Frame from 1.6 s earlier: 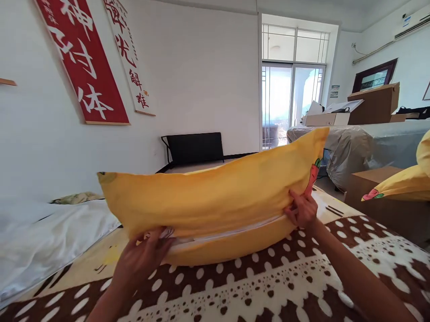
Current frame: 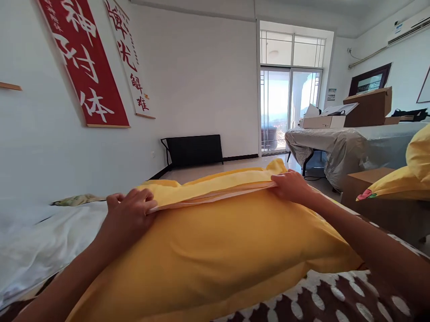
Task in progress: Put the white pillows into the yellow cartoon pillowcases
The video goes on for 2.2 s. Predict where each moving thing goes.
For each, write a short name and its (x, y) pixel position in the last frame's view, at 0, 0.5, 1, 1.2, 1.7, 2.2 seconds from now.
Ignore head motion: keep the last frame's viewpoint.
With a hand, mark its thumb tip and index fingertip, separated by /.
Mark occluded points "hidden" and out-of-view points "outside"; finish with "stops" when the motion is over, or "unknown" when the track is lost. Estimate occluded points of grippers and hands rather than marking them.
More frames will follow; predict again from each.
yellow cartoon pillowcase: (218, 237) (231, 252) (213, 223) (214, 221) (220, 220) (218, 221)
white pillow: (218, 197) (219, 210) (220, 222) (220, 227) (223, 230) (221, 235)
left hand: (157, 209)/(150, 219) (181, 235)/(186, 230) (261, 251)/(261, 248) (283, 247)/(276, 245) (282, 226)/(278, 210) (282, 222)/(276, 209)
right hand: (271, 188)/(276, 188) (270, 214)/(269, 213) (273, 216)/(268, 217) (281, 206)/(276, 209) (278, 202)/(272, 200) (277, 202)/(270, 195)

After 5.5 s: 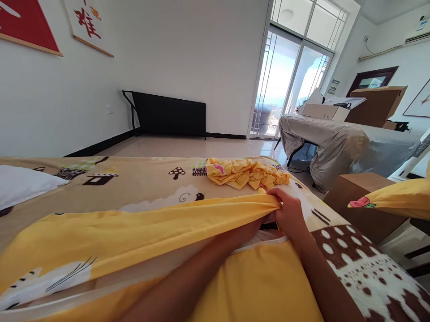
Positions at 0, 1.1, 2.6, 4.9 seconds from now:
left hand: (267, 207)/(273, 204) (272, 232)/(271, 235) (279, 224)/(281, 210) unknown
right hand: (278, 211)/(266, 198) (281, 203)/(274, 192) (281, 206)/(273, 193) (280, 213)/(266, 202)

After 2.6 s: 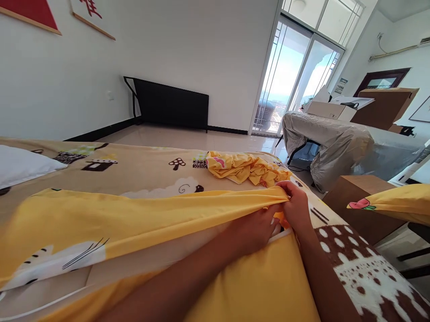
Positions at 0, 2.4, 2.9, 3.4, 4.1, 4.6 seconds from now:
white pillow: (161, 254) hidden hidden (150, 258) stops
right hand: (282, 203)/(274, 189) (281, 209)/(268, 197) (278, 208)/(263, 191) (277, 203)/(266, 195) (276, 206)/(271, 208) (275, 208)/(261, 203)

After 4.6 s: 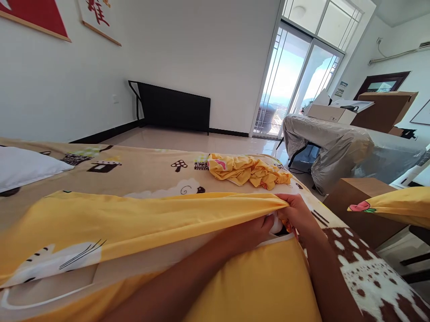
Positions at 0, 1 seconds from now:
white pillow: (155, 256) (163, 255)
left hand: (275, 213)/(280, 210) (268, 210)/(267, 200)

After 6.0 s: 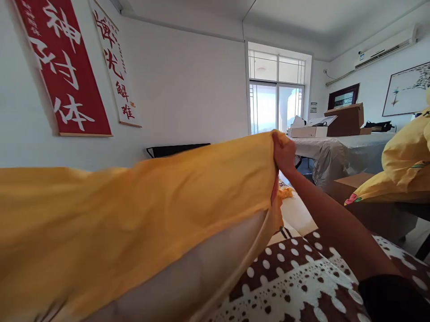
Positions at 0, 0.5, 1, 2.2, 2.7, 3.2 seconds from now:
yellow cartoon pillowcase: (155, 224) (174, 226) (220, 229) (249, 216) (217, 215) (225, 207)
right hand: (267, 141)/(269, 154) (274, 147)/(273, 153) (278, 146)/(275, 154) (280, 202)/(278, 209) (267, 212)/(267, 215) (272, 215)/(269, 217)

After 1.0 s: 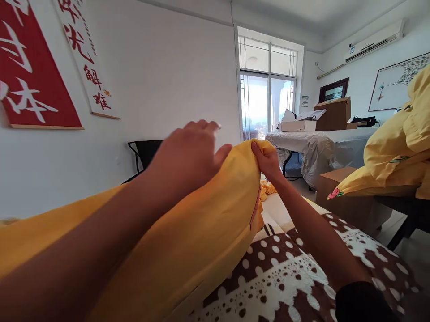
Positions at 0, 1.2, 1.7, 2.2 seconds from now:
yellow cartoon pillowcase: (181, 241) (224, 221) (192, 219) (197, 212)
left hand: (238, 148)/(227, 137) (271, 161)/(259, 165) unknown
right hand: (254, 143)/(252, 152) (261, 203)/(259, 209) (249, 212)/(249, 216) (254, 215)/(251, 218)

